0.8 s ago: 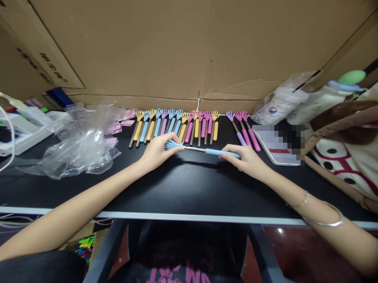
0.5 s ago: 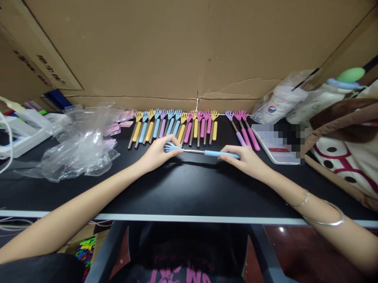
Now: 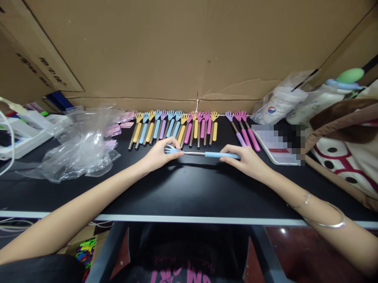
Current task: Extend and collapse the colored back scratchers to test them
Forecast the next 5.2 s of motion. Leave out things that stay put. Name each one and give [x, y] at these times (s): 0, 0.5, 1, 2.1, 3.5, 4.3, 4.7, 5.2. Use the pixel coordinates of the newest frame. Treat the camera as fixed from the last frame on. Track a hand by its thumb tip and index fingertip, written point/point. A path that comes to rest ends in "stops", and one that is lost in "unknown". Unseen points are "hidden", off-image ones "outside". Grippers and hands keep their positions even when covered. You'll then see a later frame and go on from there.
left hand: [184, 154]/[177, 151] [183, 152]/[178, 149] [184, 152]/[181, 151] [186, 156]/[181, 157] [186, 153]/[181, 151] [181, 157]/[178, 148] [179, 159]/[179, 152] [180, 162]/[179, 154]
right hand: [220, 158]/[221, 159] [221, 157]/[223, 153] [223, 156]/[225, 152] [220, 158]/[224, 161] [218, 156]/[220, 162] [225, 158]/[223, 152] [225, 158]/[222, 155] [224, 160]/[222, 157]

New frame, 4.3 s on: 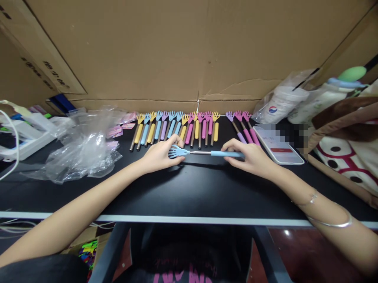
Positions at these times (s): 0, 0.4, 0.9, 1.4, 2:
left hand: [182, 157]/[179, 148] [180, 159]/[180, 152] [182, 163]/[180, 155] stops

